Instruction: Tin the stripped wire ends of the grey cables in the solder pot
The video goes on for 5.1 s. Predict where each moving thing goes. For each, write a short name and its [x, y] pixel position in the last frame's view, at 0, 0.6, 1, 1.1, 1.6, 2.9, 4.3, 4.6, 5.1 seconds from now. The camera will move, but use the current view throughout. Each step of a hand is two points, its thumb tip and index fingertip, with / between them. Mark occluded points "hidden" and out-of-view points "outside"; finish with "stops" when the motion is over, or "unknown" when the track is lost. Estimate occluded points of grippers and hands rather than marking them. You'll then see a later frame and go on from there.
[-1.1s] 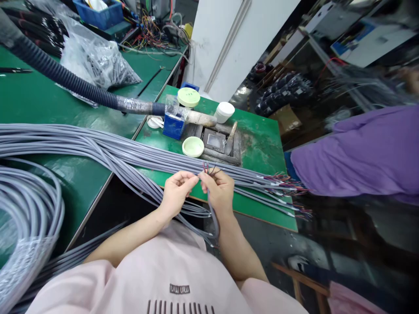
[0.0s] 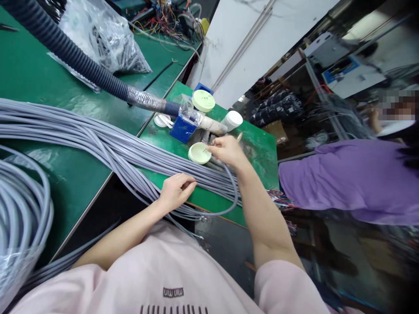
grey cable with stripped wire ends: [234, 202] [232, 201] [231, 200] [237, 202] [257, 224] [222, 250] hidden hidden hidden
grey cable with stripped wire ends: hidden hidden hidden hidden hidden hidden [222, 255] [222, 255] [213, 234]
left hand: [195, 182]/[196, 184] [197, 182]/[197, 185] [197, 182]/[197, 185] [197, 183]/[197, 185] [196, 184]/[196, 186] [210, 192]/[212, 188] [212, 206]/[210, 201] [214, 207]/[209, 204] [223, 203]/[214, 203]
right hand: [208, 149]/[213, 153] [226, 149]/[230, 154] [225, 149]/[229, 151] [230, 146]/[235, 151] [244, 167]/[247, 175] [256, 238]/[259, 253] [216, 225]/[205, 221] [214, 226]/[203, 225] [212, 208]/[216, 197]

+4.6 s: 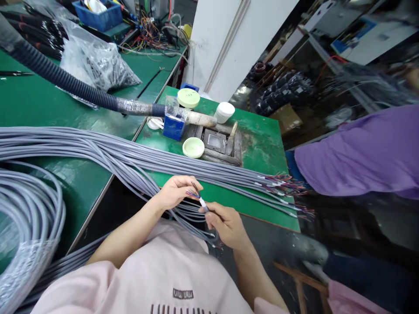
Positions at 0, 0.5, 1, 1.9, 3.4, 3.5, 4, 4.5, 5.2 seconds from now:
grey cable with stripped wire ends: [213, 237] [206, 220] [204, 215] [218, 200] [224, 195] [224, 195] [226, 195] [225, 197] [205, 215]
left hand: [198, 191]/[198, 191] [210, 188]/[205, 191] [209, 183]/[206, 183] [187, 174]/[188, 171] [186, 173]/[188, 172] [186, 173]/[188, 172] [186, 173]/[188, 173] [187, 173]/[188, 173] [184, 168]/[186, 170]
right hand: [206, 212]/[198, 213] [203, 196]/[208, 185] [212, 183]/[208, 186] [193, 143]/[196, 148] [219, 139]/[221, 143] [220, 139]/[222, 142] [220, 140]/[221, 143] [218, 145]/[224, 154] [188, 181]/[189, 183]

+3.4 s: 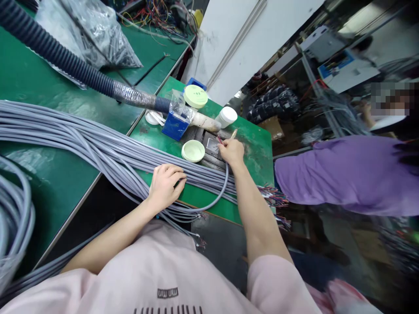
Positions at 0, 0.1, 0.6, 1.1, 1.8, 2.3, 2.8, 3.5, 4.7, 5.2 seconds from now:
grey cable with stripped wire ends: [216, 201] [216, 201] [217, 201] [223, 209] [206, 231] [207, 234] [203, 233] [211, 238] [209, 252] [214, 261]
left hand: [185, 179]/[187, 178] [185, 179]/[186, 177] [185, 179]/[187, 178] [186, 180]/[188, 179] [188, 177]/[189, 179] [202, 191]/[207, 188] [211, 192]/[211, 189] [203, 199]/[206, 205] [193, 183]/[191, 178] [191, 182]/[186, 178]
right hand: [219, 144]/[219, 148] [220, 144]/[220, 147] [219, 145]/[219, 148] [222, 154]/[227, 164] [191, 193]/[190, 194] [202, 191]/[199, 202] [206, 177]/[212, 181] [200, 191]/[198, 188] [200, 209]/[196, 206] [201, 217]/[197, 212]

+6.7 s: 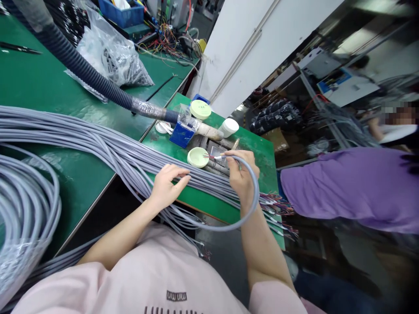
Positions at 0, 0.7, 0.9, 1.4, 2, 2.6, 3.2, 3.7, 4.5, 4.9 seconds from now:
grey cable with stripped wire ends: [238, 224] [223, 202] [222, 202] [233, 188] [225, 185] [231, 253] [220, 264] [216, 263] [214, 255] [212, 255]
left hand: [190, 176]/[191, 175] [179, 171]/[179, 171] [177, 170]/[178, 172] [175, 172]/[176, 173] [176, 172]/[177, 172] [211, 199]/[211, 211] [215, 203]/[217, 211] [214, 202]/[214, 214] [211, 203]/[205, 202] [203, 194]/[198, 189]
right hand: [229, 158]/[223, 155] [203, 146]/[201, 149] [203, 146]/[201, 149] [236, 142]/[233, 144] [230, 143]/[228, 144] [222, 217]/[213, 213] [212, 230]/[207, 228] [212, 230]/[206, 226] [207, 213]/[199, 226] [202, 211]/[196, 225]

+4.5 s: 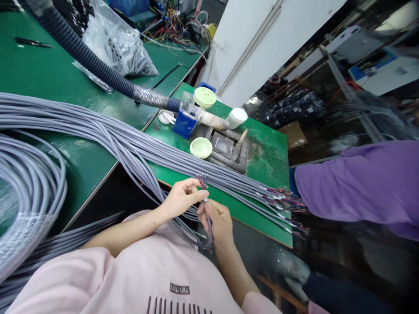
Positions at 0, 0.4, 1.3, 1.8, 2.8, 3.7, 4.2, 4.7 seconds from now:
grey cable with stripped wire ends: [209, 242] [207, 241] [218, 231] [219, 202] [226, 195] [228, 196] [228, 205] [232, 217]
left hand: [209, 191]/[204, 190] [201, 181]/[198, 177] [202, 184]/[200, 185] [190, 169]/[191, 167] [189, 170]/[190, 169] stops
right hand: [206, 201]/[197, 214] [200, 198]/[194, 212] [204, 182]/[201, 185] [209, 145]/[214, 152] [233, 142]/[235, 148] [232, 144]/[237, 152] [237, 157]/[235, 169] [241, 172]/[228, 181]

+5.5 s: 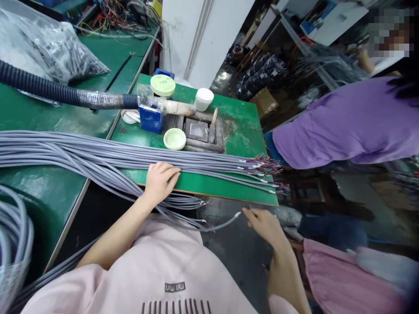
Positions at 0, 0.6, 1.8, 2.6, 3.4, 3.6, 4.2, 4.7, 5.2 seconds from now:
grey cable with stripped wire ends: hidden hidden [196, 231] [190, 231] [187, 228] [187, 228] [188, 228] [199, 222] [197, 188]
left hand: [178, 173]/[180, 171] [184, 175]/[182, 173] [195, 188]/[189, 192] [182, 173]/[180, 177] [181, 174]/[181, 180] [181, 174]/[181, 181] [181, 175]/[179, 179] [180, 173]/[177, 159] [165, 168]/[167, 164]
right hand: [242, 208]/[247, 223] [182, 201]/[173, 198] [193, 196]/[192, 209] [190, 195]/[182, 198] [188, 194]/[181, 179] [188, 193]/[181, 178] [187, 192]/[180, 176] [191, 175]/[185, 163] [179, 143]/[172, 138]

